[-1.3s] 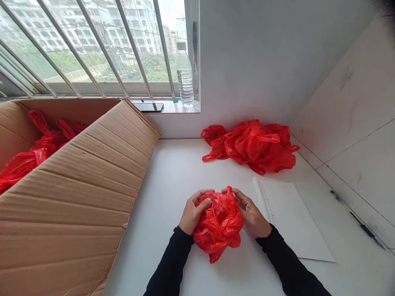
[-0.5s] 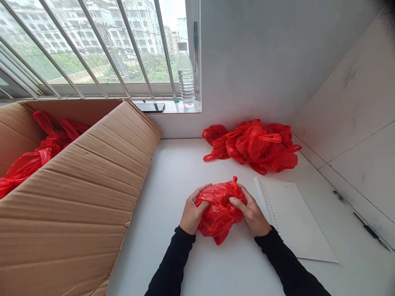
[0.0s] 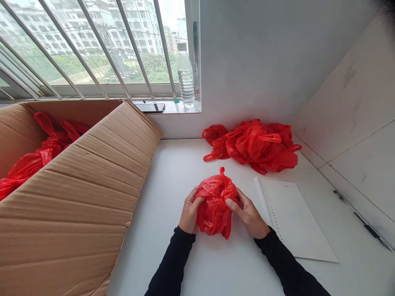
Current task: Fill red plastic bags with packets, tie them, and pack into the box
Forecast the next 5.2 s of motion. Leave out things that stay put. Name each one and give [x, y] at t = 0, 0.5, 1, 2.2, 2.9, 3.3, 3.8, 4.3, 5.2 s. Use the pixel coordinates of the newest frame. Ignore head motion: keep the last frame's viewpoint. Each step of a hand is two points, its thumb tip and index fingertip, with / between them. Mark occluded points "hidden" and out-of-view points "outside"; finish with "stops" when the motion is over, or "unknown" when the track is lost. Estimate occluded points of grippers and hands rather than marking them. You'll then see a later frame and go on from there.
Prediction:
knotted red plastic bag: [215, 204] [220, 197] [222, 203] [223, 196] [217, 192] [217, 193] [220, 194] [220, 200] [218, 198]
left hand: [207, 196]/[211, 186] [218, 202]/[214, 184] [212, 197]/[214, 192] [221, 205]/[221, 192] [218, 201]/[213, 186] [216, 197]/[214, 184] [223, 204]/[216, 184] [213, 196]/[212, 187] [210, 194]/[199, 179]
right hand: [230, 198]/[224, 188] [234, 193]/[229, 183] [233, 199]/[230, 188] [238, 190]/[232, 184] [232, 196]/[229, 185] [232, 196]/[228, 188] [231, 196]/[225, 189] [232, 197]/[229, 197] [239, 193]/[234, 182]

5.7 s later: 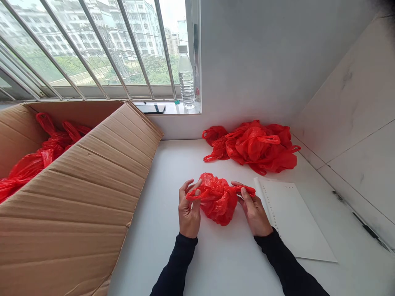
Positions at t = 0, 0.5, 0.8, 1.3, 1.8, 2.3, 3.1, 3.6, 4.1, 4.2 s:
knotted red plastic bag: [218, 199] [217, 199] [218, 198] [209, 205] [218, 212] [223, 211] [223, 200] [222, 199] [229, 192] [228, 192]
left hand: [200, 192]/[204, 186] [184, 186]/[193, 188] [195, 190]/[200, 181] [199, 193]/[197, 184] [213, 199]/[207, 187] [213, 197]/[214, 193] [209, 194]/[215, 187] [211, 197]/[209, 182] [226, 209]/[222, 185] [228, 210]/[222, 187]
right hand: [243, 190]/[233, 183] [246, 187]/[236, 182] [242, 193]/[232, 182] [236, 199]/[227, 185] [229, 198]/[223, 190] [233, 194]/[228, 192] [233, 196]/[229, 184] [230, 198]/[225, 185] [237, 192]/[235, 180] [237, 191]/[236, 181]

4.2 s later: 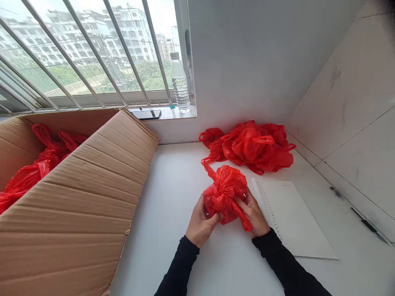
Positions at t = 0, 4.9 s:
left hand: [226, 212]/[220, 189] [23, 151]/[39, 143]

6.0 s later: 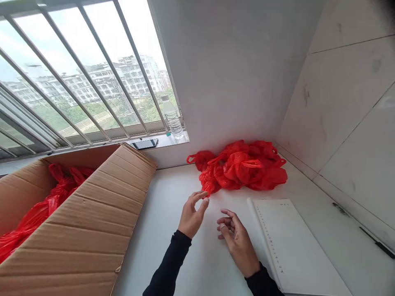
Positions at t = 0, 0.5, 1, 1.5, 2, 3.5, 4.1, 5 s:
knotted red plastic bag with long handle: [210, 180] [203, 221] [204, 227] [202, 250] [211, 246] [210, 237] [211, 226] [215, 224]
left hand: [208, 198]/[211, 194] [188, 218]/[188, 209] [190, 220]/[200, 217] [201, 232]/[202, 232] [210, 233]/[210, 229] [205, 228]/[209, 218] [206, 230]/[208, 220] [206, 231]/[212, 220]
right hand: [222, 222]/[221, 213] [223, 222]/[220, 218] [236, 227]/[231, 218] [230, 222]/[225, 215] [223, 225]/[218, 221] [220, 229]/[220, 216] [223, 225]/[221, 218] [228, 222]/[225, 215]

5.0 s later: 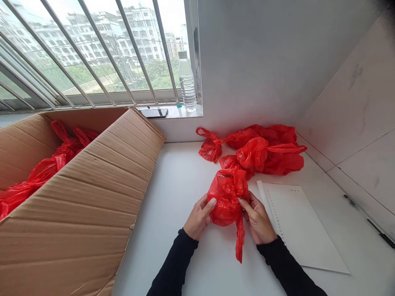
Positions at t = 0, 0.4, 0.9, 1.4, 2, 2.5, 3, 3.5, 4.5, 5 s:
knotted red plastic bag with long handle: [227, 197] [226, 193] [222, 196] [217, 197] [220, 202] [218, 204] [222, 210] [224, 213] [224, 214] [228, 217]
left hand: [218, 202]/[222, 193] [221, 205]/[221, 203] [229, 212]/[222, 200] [216, 199]/[218, 204] [218, 203]/[222, 198] [208, 199]/[212, 190] [216, 204]/[216, 189] [221, 205]/[222, 196] [223, 206]/[221, 204] [223, 209]/[222, 201]
right hand: [240, 196]/[236, 190] [239, 196]/[235, 189] [234, 200]/[230, 192] [233, 202]/[225, 194] [232, 205]/[228, 203] unknown

